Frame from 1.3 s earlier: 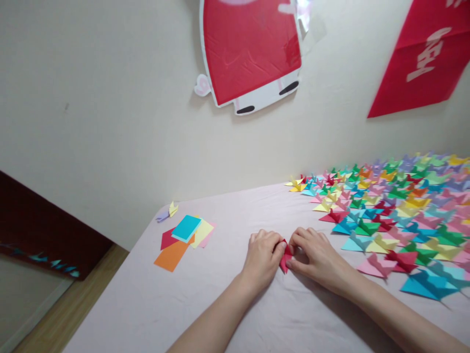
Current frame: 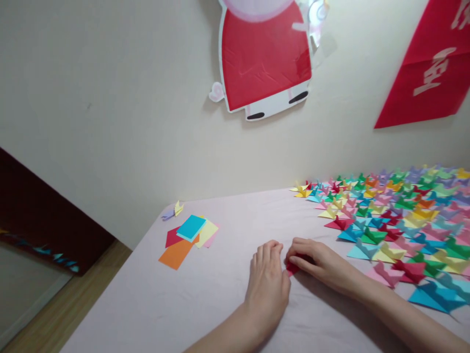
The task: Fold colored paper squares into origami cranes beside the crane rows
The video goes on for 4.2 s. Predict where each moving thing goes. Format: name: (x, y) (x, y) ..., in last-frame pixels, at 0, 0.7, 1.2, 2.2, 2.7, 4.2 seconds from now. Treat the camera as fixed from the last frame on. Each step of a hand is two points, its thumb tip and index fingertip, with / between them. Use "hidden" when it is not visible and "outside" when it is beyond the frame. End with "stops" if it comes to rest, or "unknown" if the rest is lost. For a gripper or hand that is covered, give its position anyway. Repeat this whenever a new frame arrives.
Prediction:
red origami paper crane: (292, 267) (295, 258) (294, 256) (294, 258) (293, 259) (293, 255)
left hand: (278, 274)/(284, 250) (312, 308)/(294, 267) (310, 309)/(295, 270) (304, 309)/(295, 272) (302, 307)/(295, 272) (314, 301)/(296, 264)
right hand: (293, 259)/(291, 270) (291, 250)/(295, 258) (291, 249)/(295, 258) (288, 248)/(296, 258) (290, 245)/(298, 256) (291, 246)/(297, 240)

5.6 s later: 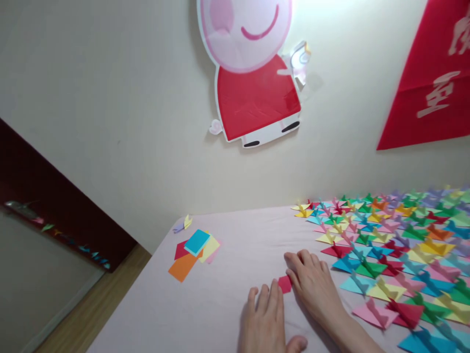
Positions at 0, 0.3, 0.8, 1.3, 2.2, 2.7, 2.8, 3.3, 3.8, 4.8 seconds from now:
red origami paper crane: (284, 285) (284, 285) (284, 285) (284, 285) (284, 285) (283, 284) (282, 282) (278, 280) (278, 280) (277, 264)
left hand: (308, 339)/(282, 289) (298, 346)/(274, 296) (311, 340)/(288, 295) (300, 338)/(283, 296) (287, 332)/(277, 298) (286, 292)/(282, 279) (283, 289)/(281, 280) (278, 282)/(282, 281) (278, 282)/(282, 282) (277, 262)/(277, 267)
right hand: (294, 267)/(287, 261) (293, 267)/(287, 261) (290, 273)/(287, 260) (298, 266)/(288, 258) (298, 270)/(284, 261) (297, 280)/(288, 284) (296, 278)/(289, 284) (292, 276)/(288, 281) (288, 273)/(287, 281) (281, 258)/(282, 266)

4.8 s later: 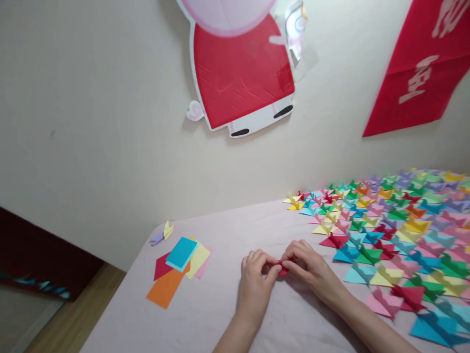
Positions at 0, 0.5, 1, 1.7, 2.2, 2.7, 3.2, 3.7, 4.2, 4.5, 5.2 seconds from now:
red origami paper crane: (279, 268) (281, 267) (280, 267) (276, 257) (275, 259) (278, 263) stops
left hand: (278, 265)/(279, 271) (275, 263)/(277, 270) (277, 264)/(277, 271) (270, 257)/(271, 265) (276, 263)/(279, 264) (277, 259)/(279, 271) (278, 261)/(279, 269) (277, 261)/(278, 269) (276, 260)/(277, 268) (275, 261)/(277, 268) (272, 258)/(272, 261)
right hand: (283, 260)/(285, 269) (285, 256)/(288, 265) (280, 262)/(282, 266) (275, 260)/(275, 265) (280, 255)/(280, 255) (279, 256)/(282, 264) (280, 257)/(281, 262) (280, 257)/(281, 261) (281, 257)/(282, 263) (279, 258)/(280, 263) (278, 260)/(281, 267)

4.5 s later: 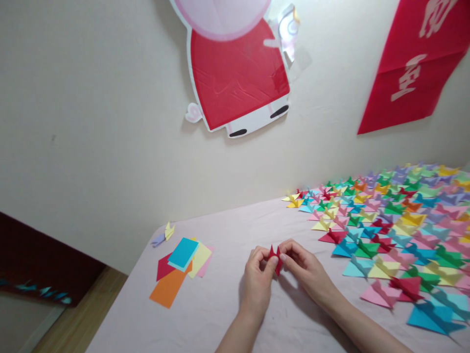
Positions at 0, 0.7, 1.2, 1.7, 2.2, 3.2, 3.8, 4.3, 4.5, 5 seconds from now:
red origami paper crane: (276, 260) (279, 258) (279, 257) (278, 259) (281, 258) (276, 256) (278, 260) (281, 260) (279, 263) (287, 264)
left hand: (275, 257)/(277, 264) (273, 254)/(273, 258) (275, 255)/(275, 261) (274, 253)/(274, 262) (277, 255)/(276, 261) (276, 256)/(276, 263) (281, 259)/(279, 265) (285, 262)/(286, 268) stops

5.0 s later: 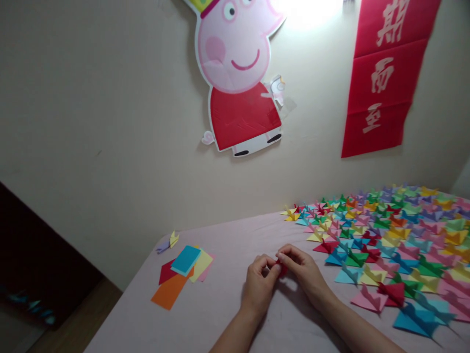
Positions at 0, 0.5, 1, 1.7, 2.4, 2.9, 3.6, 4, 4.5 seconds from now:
red origami paper crane: (281, 266) (281, 263) (275, 257) (276, 259) (276, 261) (282, 267) (274, 258) (277, 262) (277, 262)
left hand: (280, 263)/(280, 273) (281, 267)/(281, 272) (277, 258)/(276, 268) (281, 263)/(281, 270) (275, 259)/(275, 264) (278, 265)/(279, 269) (272, 257)/(273, 262) (275, 258)/(275, 265) (271, 259)/(270, 257)

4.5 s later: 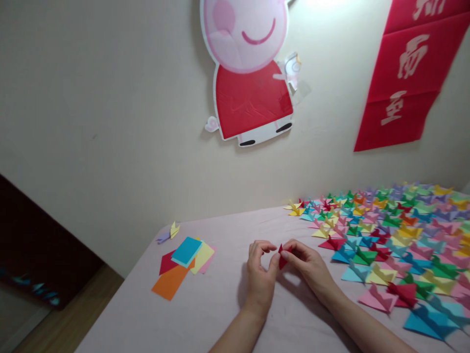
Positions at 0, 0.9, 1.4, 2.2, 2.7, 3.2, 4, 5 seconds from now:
red origami paper crane: (283, 258) (286, 257) (286, 255) (285, 254) (284, 256) (287, 255) (288, 255) (291, 265)
left hand: (276, 254)/(276, 252) (280, 255)/(278, 256) (277, 253)/(276, 259) (277, 253)/(277, 259) (278, 254)/(275, 260) (280, 250)/(277, 260) (280, 255)/(279, 259) (281, 258)/(282, 265)

